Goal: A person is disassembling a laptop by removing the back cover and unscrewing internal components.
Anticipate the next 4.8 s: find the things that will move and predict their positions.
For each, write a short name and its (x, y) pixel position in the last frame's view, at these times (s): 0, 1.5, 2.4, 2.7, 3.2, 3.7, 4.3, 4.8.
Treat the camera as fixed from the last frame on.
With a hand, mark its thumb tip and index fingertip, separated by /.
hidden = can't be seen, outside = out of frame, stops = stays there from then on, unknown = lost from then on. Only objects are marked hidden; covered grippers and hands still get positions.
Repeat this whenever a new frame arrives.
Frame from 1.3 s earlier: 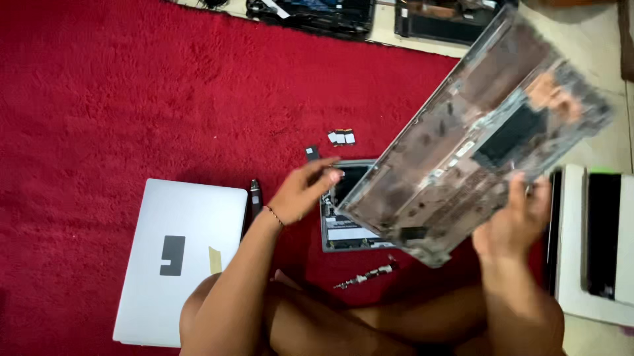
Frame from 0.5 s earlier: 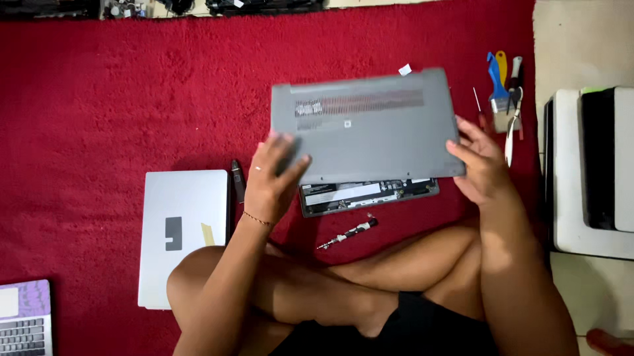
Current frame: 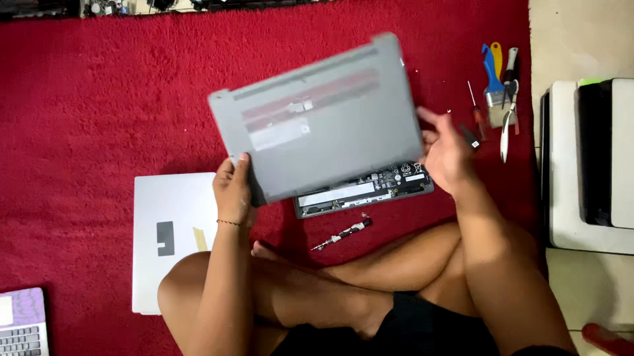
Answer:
grey laptop back cover: (317, 121) (357, 162) (355, 159) (355, 161) (344, 182) (349, 182) (346, 184) (340, 189)
grey laptop body: (362, 188) (362, 188) (370, 171) (368, 169) (367, 181) (366, 180) (363, 186) (349, 189)
left hand: (243, 158)/(246, 160) (301, 181)/(292, 183) (302, 180)/(283, 162) (303, 183)/(287, 163) (234, 162)/(250, 180) (299, 178)/(267, 166) (340, 186)/(323, 178) (392, 173)/(379, 162)
right hand: (444, 114)/(420, 110) (416, 155)/(427, 136) (410, 154)/(424, 134) (404, 140)/(425, 137) (443, 125)/(435, 146) (455, 133)/(444, 145) (435, 131)/(432, 152) (459, 135)/(433, 151)

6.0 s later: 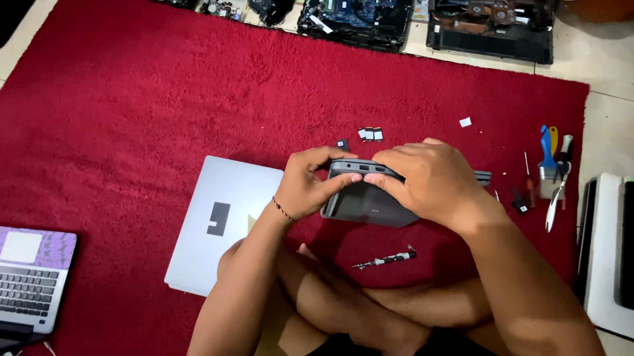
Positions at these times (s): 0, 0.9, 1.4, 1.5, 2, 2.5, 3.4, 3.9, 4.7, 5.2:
grey laptop back cover: (381, 198) (378, 210) (399, 213) (405, 213) (414, 214) (413, 209) (430, 199) stops
grey laptop body: (381, 186) (379, 198) (400, 202) (407, 202) (412, 203) (413, 199) (430, 194) stops
left hand: (358, 179)/(355, 157) (372, 189)/(374, 171) (404, 193)/(404, 178) (411, 191)/(412, 177) (440, 199)/(442, 184) (418, 200)/(417, 177) (357, 190)/(358, 176) (376, 192)/(376, 182) (399, 190)/(400, 179) (421, 191)/(422, 180)
right hand: (372, 176)/(375, 165) (394, 187)/(395, 172) (423, 196)/(423, 174) (429, 192)/(430, 174) (452, 197)/(457, 181) (429, 199)/(439, 178) (369, 189)/(367, 181) (396, 193)/(395, 183) (422, 193)/(421, 181) (443, 191)/(442, 180)

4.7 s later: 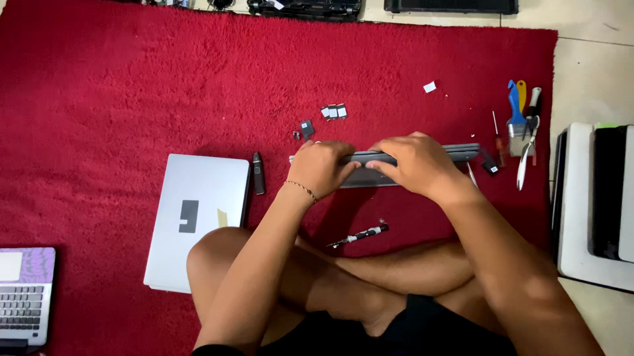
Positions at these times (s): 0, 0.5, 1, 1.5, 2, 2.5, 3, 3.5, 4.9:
grey laptop back cover: (381, 173) (382, 172) (375, 172) (374, 171) (375, 170) (369, 165) (400, 161) (351, 169) (388, 163)
grey laptop body: (381, 165) (382, 165) (375, 166) (375, 165) (376, 164) (371, 159) (406, 148) (355, 157) (386, 152)
left hand: (352, 165)/(355, 153) (374, 163)/(376, 152) (399, 161)/(401, 150) (420, 162)/(419, 151) (445, 160)/(442, 150) (446, 159)/(444, 145) (372, 145)/(370, 119) (321, 154)/(314, 127) (395, 147)/(394, 130)
right hand: (374, 164)/(373, 153) (395, 160)/(394, 149) (420, 160)/(421, 147) (441, 163)/(438, 149) (460, 162)/(461, 143) (450, 168)/(450, 151) (392, 139)/(394, 115) (322, 153)/(325, 136) (428, 146)/(430, 121)

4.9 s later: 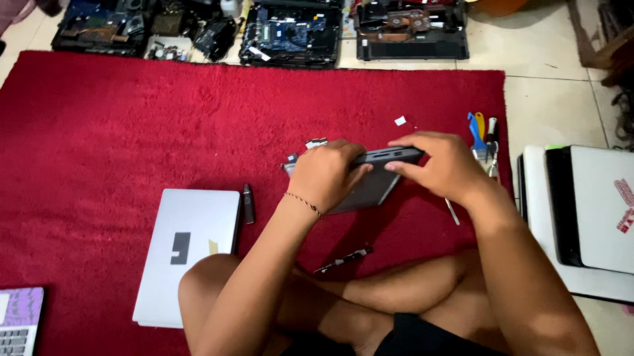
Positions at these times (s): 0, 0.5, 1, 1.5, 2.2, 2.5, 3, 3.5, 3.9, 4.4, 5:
grey laptop back cover: (362, 185) (354, 183) (359, 191) (364, 205) (358, 202) (356, 204) (356, 212) stops
grey laptop body: (359, 175) (354, 176) (359, 191) (364, 205) (358, 202) (356, 204) (356, 212) stops
black and white screwdriver: (345, 260) (345, 260) (345, 260) (345, 260) (341, 247) (412, 184) (404, 197) (375, 202) (373, 204) (370, 200) (371, 174)
left hand: (363, 169)/(362, 155) (345, 172)/(327, 161) (299, 185)/(295, 200) (316, 217)/(302, 209) (298, 206)/(293, 203) (305, 208)/(299, 201) (308, 212)/(301, 208) (262, 166)/(262, 159) (261, 136)/(262, 134) (268, 147)/(263, 144) (305, 168)/(307, 163)
right hand: (391, 168)/(391, 147) (395, 187)/(416, 154) (400, 187)/(415, 187) (403, 203)/(427, 202) (355, 252)/(355, 250) (398, 198)/(413, 196) (398, 207)/(406, 208) (374, 211)/(384, 211) (372, 214)/(381, 213) (371, 206)/(378, 206) (379, 184)/(382, 174)

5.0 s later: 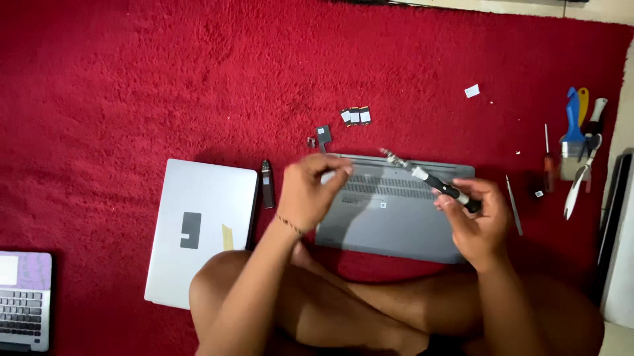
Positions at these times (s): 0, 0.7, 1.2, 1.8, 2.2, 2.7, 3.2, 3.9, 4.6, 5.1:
black and white screwdriver: (432, 181) (436, 193) (434, 196) (432, 200) (390, 167) (353, 151) (342, 152) (332, 148) stops
tiny screw: (351, 168) (371, 177) (373, 184) (372, 189) (344, 165) (321, 155) hidden hidden hidden hidden
left hand: (346, 170)/(350, 165) (371, 186)/(368, 174) (371, 190)/(368, 176) (371, 196)/(372, 183) (317, 175)/(317, 166) (324, 174)/(324, 173) (321, 175)/(320, 172) (340, 156)/(329, 114) (338, 152)/(327, 109) (343, 154)/(335, 121)
right hand: (440, 196)/(447, 184) (446, 194)/(462, 193) (446, 196)/(462, 196) (444, 202)/(461, 201) (392, 167)/(401, 158) (348, 148)/(352, 143) (335, 148)/(336, 144) (320, 139)/(332, 130) (324, 144)/(336, 127) (325, 150)/(337, 131)

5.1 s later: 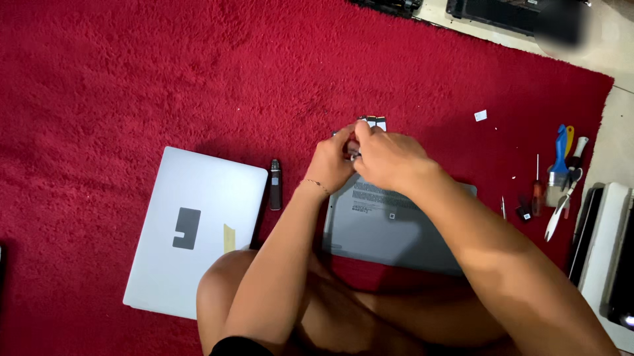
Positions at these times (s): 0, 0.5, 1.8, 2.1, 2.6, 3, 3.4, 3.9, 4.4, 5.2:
black and white screwdriver: (356, 153) (355, 156) (355, 157) (366, 129) (335, 115) (345, 117) (434, 173) (445, 187) (445, 195) (462, 202)
tiny screw: hidden hidden hidden hidden hidden (314, 112) (387, 145) (396, 156) (393, 167) (401, 183)
left hand: (366, 163)/(361, 128) (339, 181)/(341, 164) (337, 175)/(335, 167) (341, 174)/(339, 159) (339, 170)/(335, 158) (334, 154)/(334, 152) (378, 147)/(389, 137) (391, 161)/(391, 149) (396, 176)/(391, 160) (402, 195)/(398, 177)
right hand: (356, 158)/(367, 140) (357, 161)/(367, 144) (356, 161)/(363, 151) (364, 137)/(377, 126) (336, 120)/(345, 111) (347, 121)/(357, 112) (439, 181)/(451, 178) (447, 194)/(460, 192) (446, 200)/(461, 199) (470, 206)/(481, 199)

